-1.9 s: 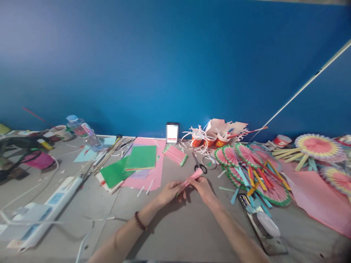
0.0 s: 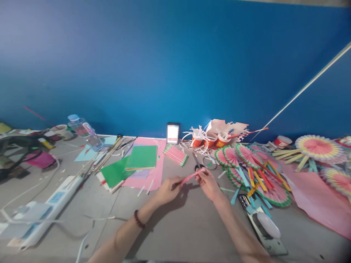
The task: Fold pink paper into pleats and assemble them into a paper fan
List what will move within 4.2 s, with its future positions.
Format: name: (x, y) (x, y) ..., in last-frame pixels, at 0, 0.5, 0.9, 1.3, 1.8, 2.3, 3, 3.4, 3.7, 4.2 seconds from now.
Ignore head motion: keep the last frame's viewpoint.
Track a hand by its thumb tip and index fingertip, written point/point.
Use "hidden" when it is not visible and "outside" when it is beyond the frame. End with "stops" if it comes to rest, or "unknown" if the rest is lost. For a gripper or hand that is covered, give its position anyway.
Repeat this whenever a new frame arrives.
pleated pink paper with green edge: (190, 178) (188, 179) (187, 181) (188, 183) (187, 176) (186, 154) (185, 156) stops
left hand: (185, 183)/(189, 181) (184, 182)/(185, 189) (189, 185)/(191, 184) (186, 186)/(188, 183) (183, 180)/(184, 168) (183, 158)/(186, 151) (181, 160)/(185, 153) stops
right hand: (199, 172)/(201, 174) (197, 174)/(196, 166) (190, 178)/(190, 171) (185, 188)/(184, 180) (184, 180)/(182, 172) (186, 159)/(187, 153) (188, 160)/(186, 154) (188, 159)/(186, 154) (188, 158)/(186, 152) (190, 158)/(187, 156)

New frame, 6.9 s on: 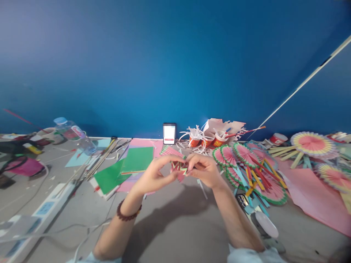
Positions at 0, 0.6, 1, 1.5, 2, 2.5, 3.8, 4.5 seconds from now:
pleated pink paper with green edge: (180, 167) (178, 166) (178, 167) (178, 168) (178, 168) (178, 167) (176, 158) (176, 159)
left hand: (178, 172)/(183, 163) (178, 170)/(183, 163) (178, 171)/(183, 166) (179, 172)/(184, 166) (178, 172)/(184, 166) (179, 172)/(183, 164) (169, 162)/(178, 167) (178, 164)/(182, 166)
right hand: (185, 174)/(190, 172) (183, 174)/(185, 171) (183, 174)/(184, 170) (183, 173)/(186, 172) (184, 172)/(186, 172) (187, 168)/(186, 170) stops

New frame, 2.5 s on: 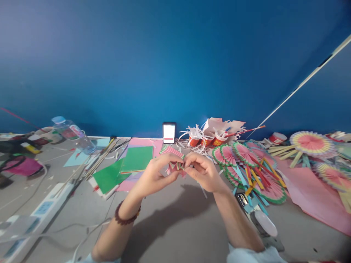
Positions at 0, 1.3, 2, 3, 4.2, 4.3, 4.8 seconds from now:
pleated pink paper with green edge: (178, 167) (176, 158) (176, 159) (177, 159) (182, 160) stops
left hand: (179, 172)/(183, 164) (169, 162)/(178, 167) (178, 164)/(182, 166) (177, 165)/(181, 167) (179, 166)/(184, 165) stops

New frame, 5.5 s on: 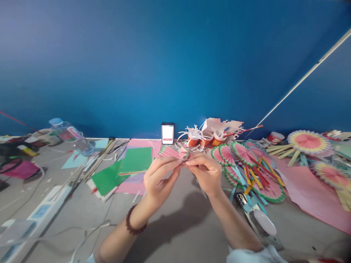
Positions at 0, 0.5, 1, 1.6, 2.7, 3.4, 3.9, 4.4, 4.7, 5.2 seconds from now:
pleated pink paper with green edge: (182, 159) (181, 157) (177, 154) (182, 155) (182, 157) (181, 162) (180, 173) (176, 175) stops
left hand: (177, 167)/(182, 164) (179, 167)/(182, 165) (182, 166)/(185, 160) (182, 167)/(185, 161) (181, 166)/(183, 160) (181, 165)/(183, 159) (177, 164)/(184, 163) (178, 165)/(179, 165) (179, 164)/(178, 167) (176, 162)/(176, 169)
right hand: (187, 164)/(187, 166) (187, 163)/(185, 166) (189, 164)/(193, 162) (186, 163)/(189, 164) (186, 161)/(186, 161) (187, 159)/(191, 156) (188, 160)/(184, 156) (188, 159)/(186, 161) (187, 158)/(186, 160) (184, 159)/(183, 159)

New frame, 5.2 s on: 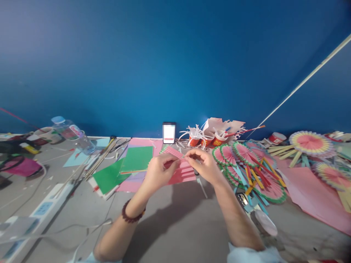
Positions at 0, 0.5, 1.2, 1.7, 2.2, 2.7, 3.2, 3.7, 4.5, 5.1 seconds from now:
pleated pink paper with green edge: (178, 171) (178, 174) (178, 173) (179, 172) (181, 174) (180, 171) (181, 169) (181, 167) (181, 166) (182, 163)
left hand: (178, 161)/(179, 167) (179, 161)/(181, 164) (180, 163)/(182, 165) (179, 162)/(179, 165) (178, 164)/(181, 167) (176, 161)/(179, 163) (177, 162)/(181, 162) (179, 159)/(179, 161) (179, 159)/(176, 146) (179, 158)/(179, 158)

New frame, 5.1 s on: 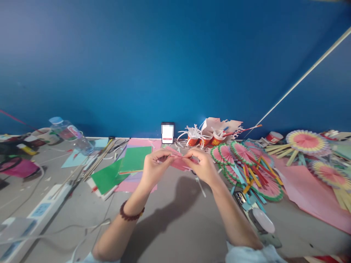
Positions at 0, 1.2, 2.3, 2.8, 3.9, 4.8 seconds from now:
pleated pink paper with green edge: (179, 162) (178, 163) (178, 162) (177, 167) (174, 168) (175, 152)
left hand: (176, 157)/(176, 157) (179, 164)/(180, 159) (172, 163)/(178, 163) (173, 164)/(175, 164) (169, 166)/(176, 165) (175, 162)/(179, 159)
right hand: (183, 158)/(185, 162) (183, 162)/(181, 163) (180, 163)/(180, 159) (181, 166)/(178, 165) (178, 171)/(179, 172) (183, 161)/(187, 160)

